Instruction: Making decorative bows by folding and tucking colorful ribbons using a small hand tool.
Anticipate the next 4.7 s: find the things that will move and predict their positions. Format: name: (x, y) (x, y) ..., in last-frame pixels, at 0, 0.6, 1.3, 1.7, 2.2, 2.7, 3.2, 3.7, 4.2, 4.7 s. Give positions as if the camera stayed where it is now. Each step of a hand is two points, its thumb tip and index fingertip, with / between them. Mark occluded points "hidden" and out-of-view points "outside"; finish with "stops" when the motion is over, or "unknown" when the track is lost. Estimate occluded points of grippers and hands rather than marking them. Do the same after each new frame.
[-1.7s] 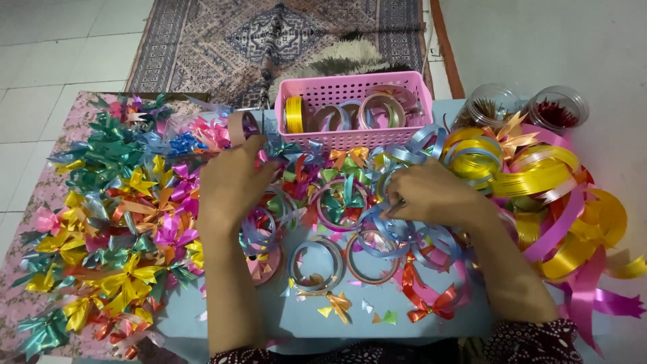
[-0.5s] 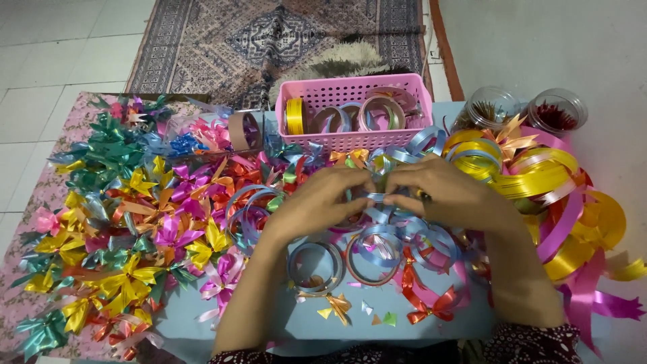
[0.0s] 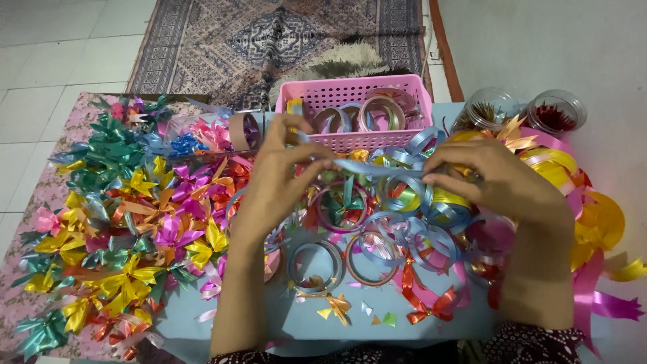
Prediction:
light blue ribbon strip: (364, 168) (328, 145) (319, 125) (320, 124) (336, 139) (334, 155) (361, 170) (373, 202) (381, 218) (379, 198)
small orange-handled tool: hidden (473, 161) (492, 149) (501, 145) (508, 159) (508, 170) (472, 186) (447, 180) hidden hidden
left hand: (328, 166)/(333, 161) (266, 122)/(246, 84) (219, 114)/(183, 88) (203, 109)/(205, 92) (240, 122)/(214, 99) (246, 117)/(232, 112) (284, 126)/(285, 108) (339, 159)/(339, 152) (356, 187)/(360, 148) (372, 195)/(385, 166)
right hand: (429, 184)/(425, 179) (438, 171)/(433, 163) (450, 150)/(441, 137) (457, 146)/(452, 136) (454, 162)/(446, 159) (454, 182)/(446, 169) (428, 196)/(417, 190) (409, 191)/(399, 181) (391, 193)/(383, 191) (387, 186)/(384, 188)

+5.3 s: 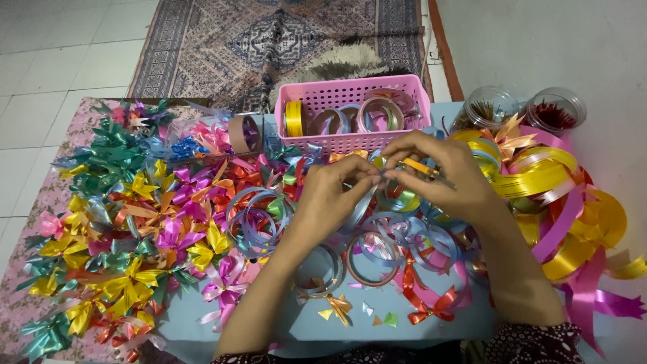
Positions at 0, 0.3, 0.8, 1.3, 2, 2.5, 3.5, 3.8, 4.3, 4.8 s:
light blue ribbon strip: (364, 204) (364, 204) (364, 204) (367, 204) (368, 205) (369, 205) (365, 212) (366, 209) (361, 216) (378, 212)
small orange-handled tool: (425, 170) (425, 170) (426, 169) (425, 170) (425, 170) (426, 171) (446, 184) (439, 179) (430, 172) (428, 171)
left hand: (376, 182)/(379, 176) (376, 182)/(379, 175) (376, 182)/(379, 177) (377, 184)/(380, 177) (375, 184)/(378, 177) (374, 183)/(379, 178) (376, 198)/(380, 190) (378, 194)/(381, 186) (376, 189)/(380, 186) (383, 189)/(379, 178)
right hand: (391, 176)/(384, 153) (393, 175)/(385, 153) (392, 175)/(386, 155) (393, 177)/(385, 156) (393, 176)/(383, 156) (392, 176)/(384, 157) (403, 189)/(391, 194) (397, 183)/(388, 184) (393, 177)/(387, 174) (392, 170)/(391, 165)

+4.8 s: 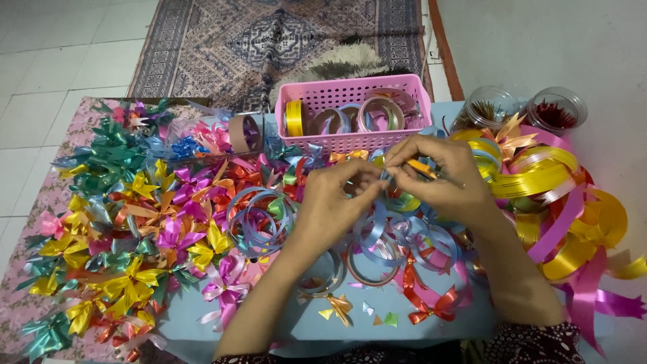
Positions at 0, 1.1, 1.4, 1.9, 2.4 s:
light blue ribbon strip: (378, 212) (381, 208) (385, 191) (375, 208) (371, 213)
small orange-handled tool: (429, 171) (467, 166) (469, 168) (442, 175) (433, 172)
left hand: (383, 189)/(379, 178) (384, 188)/(385, 176) (372, 198)/(378, 190) (385, 190)/(386, 176) (379, 183)/(380, 178)
right hand: (392, 170)/(391, 165) (415, 161)/(417, 157) (419, 164)/(422, 161) (396, 173)/(399, 172) (397, 182)/(395, 165)

